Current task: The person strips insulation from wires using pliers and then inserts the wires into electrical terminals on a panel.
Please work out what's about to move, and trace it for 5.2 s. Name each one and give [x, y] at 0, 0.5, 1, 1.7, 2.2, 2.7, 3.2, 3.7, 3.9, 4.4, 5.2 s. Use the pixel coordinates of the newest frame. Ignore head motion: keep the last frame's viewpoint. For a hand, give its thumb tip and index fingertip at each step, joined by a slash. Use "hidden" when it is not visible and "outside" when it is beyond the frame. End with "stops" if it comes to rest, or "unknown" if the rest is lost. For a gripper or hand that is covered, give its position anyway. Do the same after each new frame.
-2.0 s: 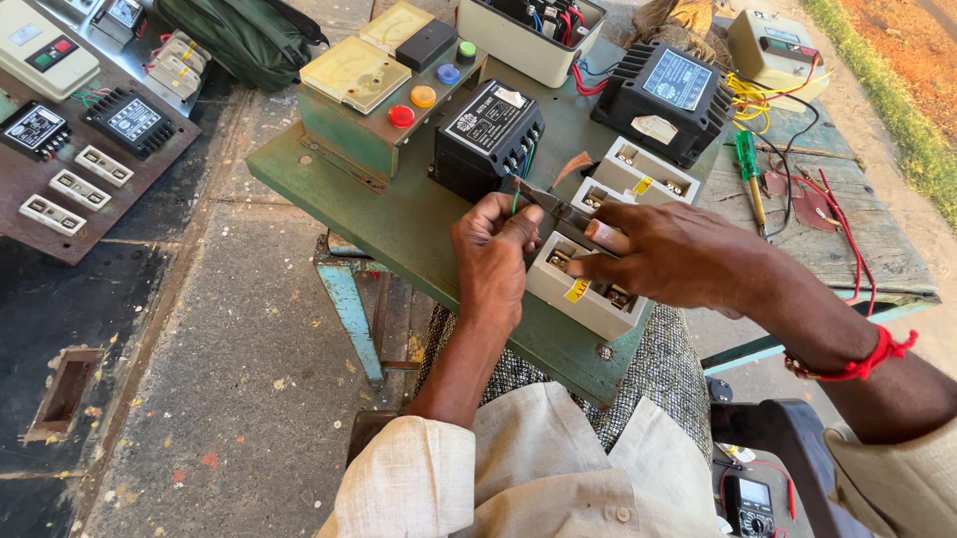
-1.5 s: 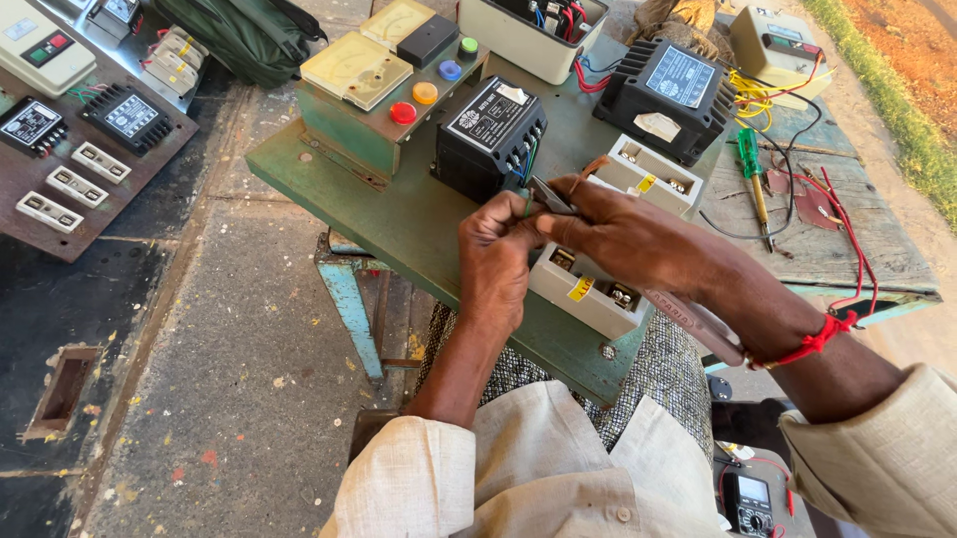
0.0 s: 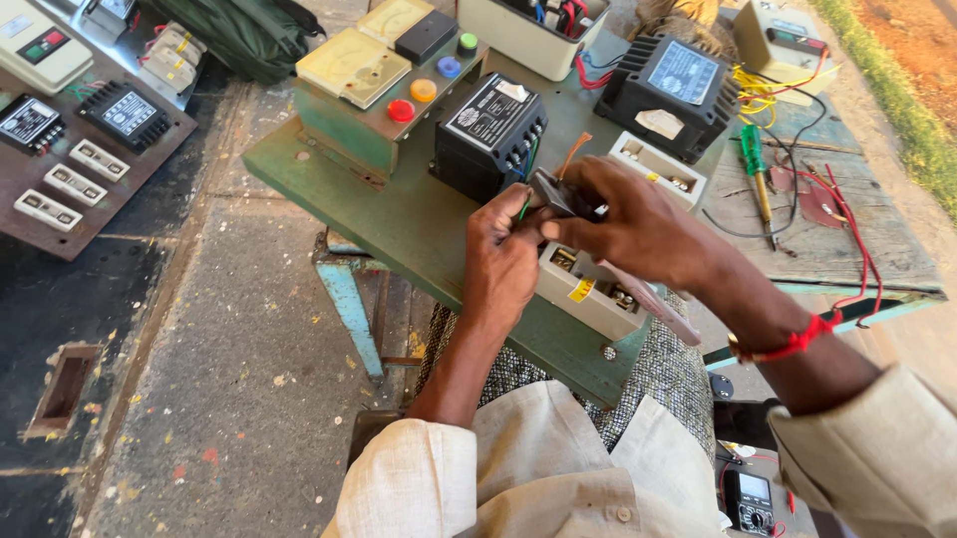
pliers with pale pink handles: [610, 257] [650, 265] [714, 159] [648, 250] [621, 240] [639, 259] [621, 267] [648, 273] [635, 284] hidden hidden
thin green and black wires: [526, 209] [525, 201] [526, 197] [542, 201] [545, 209] [552, 214] hidden hidden hidden hidden [562, 215]
left hand: [553, 211]/[563, 208] [547, 205]/[554, 191] [541, 201]/[549, 197] [557, 203]/[557, 212] [564, 209]/[565, 211] [569, 212]/[567, 218] [572, 245]/[573, 230] [577, 270]/[572, 239] [577, 245]/[569, 233] [587, 225]/[580, 224] [559, 223]/[565, 220]
right hand: [546, 235]/[560, 209] [610, 206]/[590, 187] [696, 184]/[658, 181] [662, 293]/[669, 243] [641, 276]/[649, 240] [579, 242]/[589, 212] [541, 249]/[546, 226] [518, 296]/[539, 270] [517, 300]/[545, 286] [639, 234]/[660, 218] [692, 147]/[682, 153]

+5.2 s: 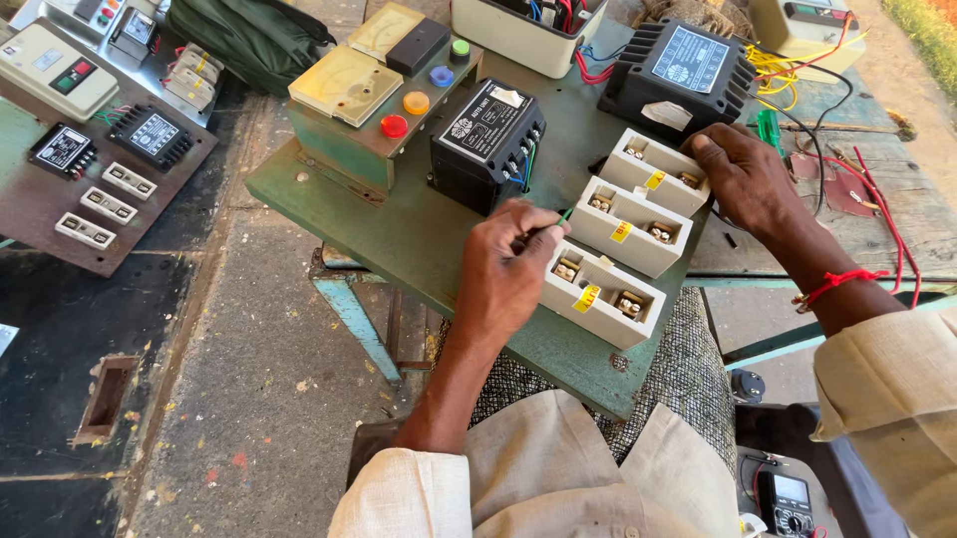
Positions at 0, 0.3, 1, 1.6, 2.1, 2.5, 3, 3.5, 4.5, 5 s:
pliers with pale pink handles: hidden [761, 196] [814, 163] [719, 225] [648, 257] [659, 258] [673, 247] [666, 252] [648, 244] [662, 234]
thin green and black wires: [559, 223] [556, 214] [566, 217] [544, 203] [535, 215] [542, 226] [552, 226] [559, 209] stops
left hand: [556, 231]/[563, 227] [553, 229]/[560, 223] [562, 231]/[570, 217] [543, 215]/[551, 196] [535, 219]/[546, 208] [530, 241]/[543, 234] [544, 243]/[557, 227] [554, 218]/[562, 203] stops
right hand: [701, 141]/[693, 146] [729, 207]/[731, 165] [809, 131]/[780, 139] [708, 282]/[698, 241] [675, 292]/[662, 220] [665, 294]/[683, 266] [673, 296]/[677, 266] [657, 297]/[653, 244] [640, 292]/[643, 238] [644, 259]/[655, 256]

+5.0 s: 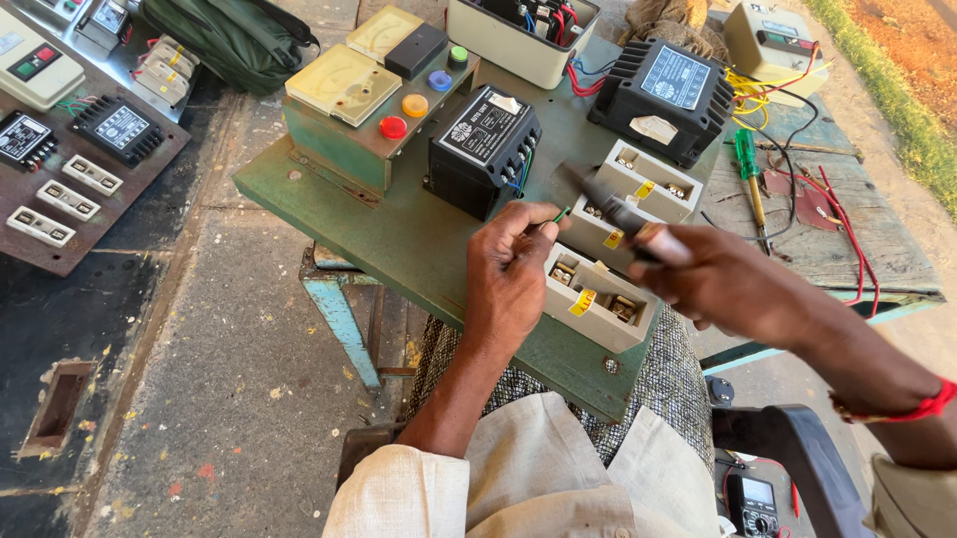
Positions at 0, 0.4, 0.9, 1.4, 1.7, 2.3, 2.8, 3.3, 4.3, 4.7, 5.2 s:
pliers with pale pink handles: [652, 242] [763, 252] [689, 265] [616, 257] [615, 256] [612, 248] [623, 259] [615, 257] [625, 254] [619, 256] [646, 270]
left hand: [558, 225]/[566, 212] [565, 224]/[569, 207] [547, 221]/[562, 214] [548, 227]/[556, 238] [551, 228]/[559, 234] [551, 223]/[554, 233] [548, 235]/[551, 224] [544, 236]/[544, 228] [566, 250]/[556, 234] [565, 249]/[552, 236] [558, 229]/[560, 223]
right hand: [636, 265]/[645, 263] [758, 259]/[713, 251] [683, 307]/[673, 288] [626, 294]/[632, 252] [607, 288]/[623, 258] [586, 276]/[597, 227] [545, 230]/[552, 210] [513, 245]/[559, 238] [523, 273]/[541, 245] [513, 273]/[518, 243] [561, 176]/[567, 207]

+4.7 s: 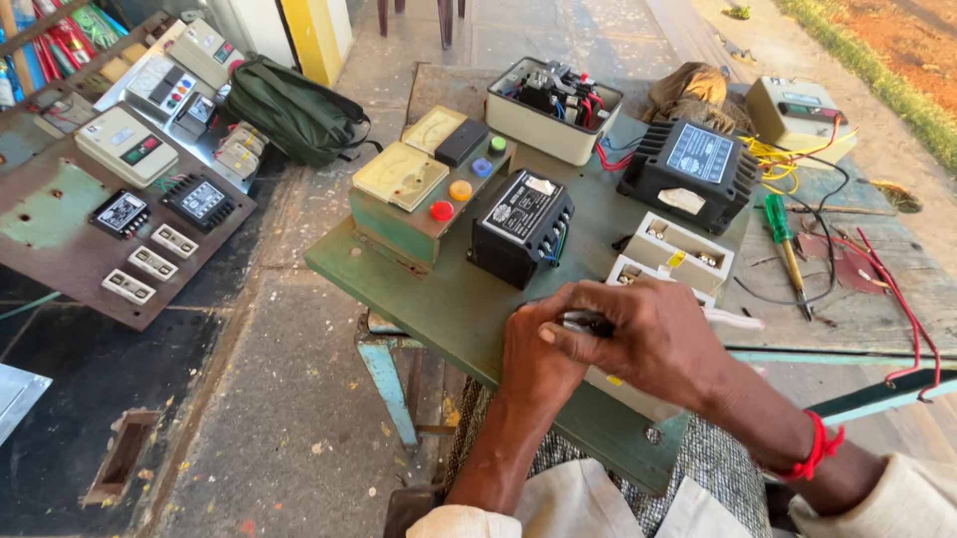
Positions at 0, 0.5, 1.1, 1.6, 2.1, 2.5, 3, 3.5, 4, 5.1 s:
pliers with pale pink handles: [652, 326] [680, 337] [647, 344] [709, 300] [718, 265] [677, 306] [661, 321] [652, 328] [628, 315] [625, 327]
thin green and black wires: hidden [600, 288] [594, 278] [589, 270] [584, 263] [588, 269] [601, 282] hidden hidden hidden
left hand: [600, 316]/[587, 303] [593, 296]/[595, 290] [587, 283]/[592, 284] [587, 280]/[593, 284] [587, 275]/[592, 272] [591, 279]/[592, 279] [601, 288]/[603, 291] [607, 275]/[613, 285] [583, 265]/[568, 296] [587, 254]/[576, 297]
right hand: [552, 341]/[555, 311] [594, 250]/[600, 276] [598, 321]/[591, 275] [689, 226]/[665, 206] [728, 245]/[710, 245] [671, 349]/[674, 319] [659, 370]/[647, 284] [636, 326]/[645, 317] [608, 322]/[625, 314] [604, 325]/[621, 321]

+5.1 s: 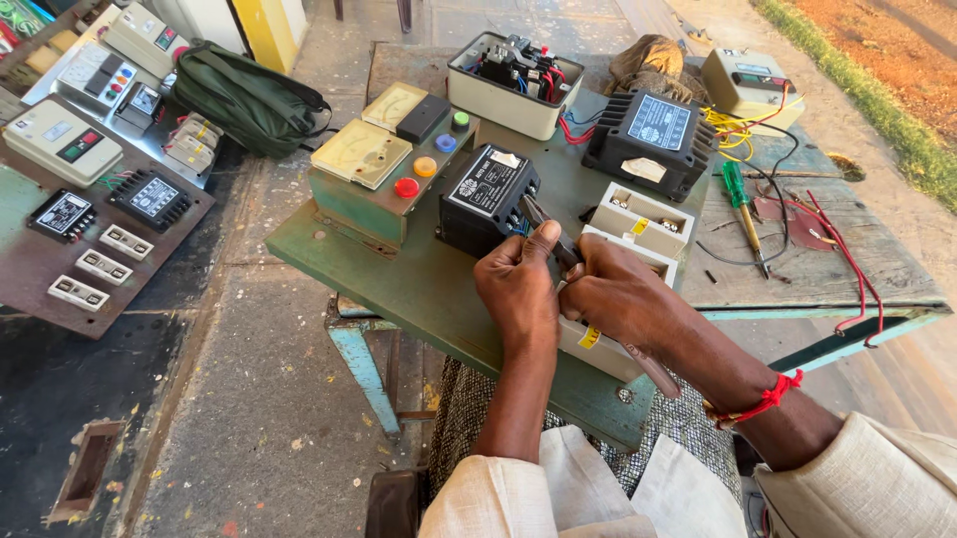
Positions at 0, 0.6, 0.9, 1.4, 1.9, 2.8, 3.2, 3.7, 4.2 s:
pliers with pale pink handles: [591, 291] [626, 272] [611, 283] [602, 281] [646, 236] [626, 284] [626, 279] [618, 284] [610, 286]
left hand: [550, 221]/[542, 265] [548, 246]/[564, 250] [549, 249]/[564, 253] [569, 235]/[558, 260] [566, 234]/[541, 275] [547, 255]/[554, 244] [551, 258]/[561, 249] [550, 254]/[563, 251] [548, 252]/[562, 262]
right hand: [570, 291]/[586, 286] [603, 298]/[587, 277] [598, 301]/[601, 278] [581, 297]/[600, 283] [628, 248]/[632, 224] [613, 292]/[612, 273] [604, 295]/[614, 284] [604, 298]/[605, 275] [600, 299]/[596, 273]

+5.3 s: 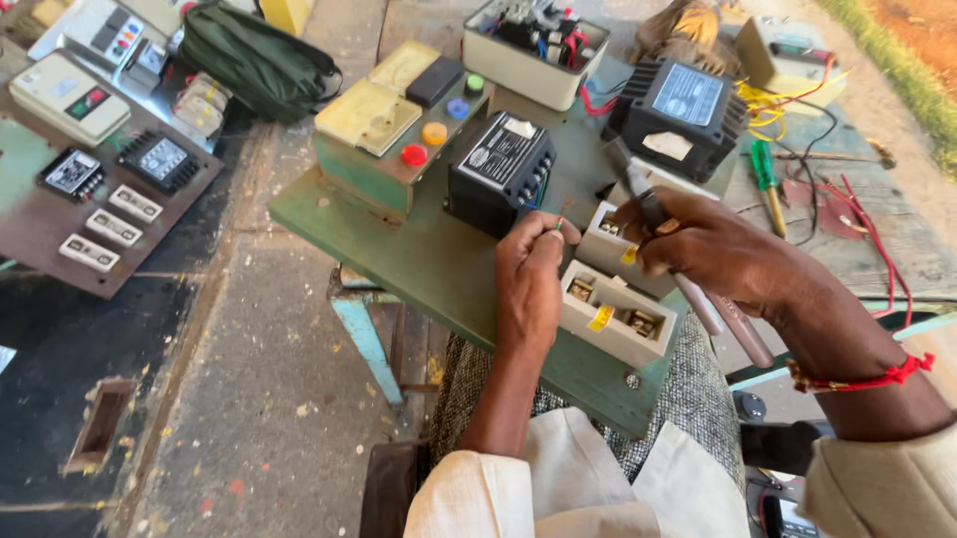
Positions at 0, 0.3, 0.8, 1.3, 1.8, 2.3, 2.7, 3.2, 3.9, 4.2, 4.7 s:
pliers with pale pink handles: [673, 247] [669, 255] [677, 258] [660, 265] [635, 263] [628, 274] [620, 273] [618, 269] [713, 209] [746, 217] [742, 230]
left hand: [561, 235]/[572, 240] [559, 231]/[576, 225] [556, 236]/[574, 227] [557, 237]/[539, 210] [560, 244]/[546, 216] [555, 242]/[567, 243] [557, 241]/[568, 248] [587, 235]/[584, 235] [607, 229]/[549, 274] [586, 237]/[571, 250] [519, 225]/[562, 232]
right hand: [646, 259]/[627, 231] [642, 277]/[624, 259] [638, 278]/[640, 257] [659, 275]/[656, 260] [624, 281]/[627, 277] [616, 283]/[625, 265] [613, 285]/[630, 273] [571, 284]/[605, 269] [653, 197]/[667, 201] [704, 205]/[722, 192] [721, 217]/[736, 227]

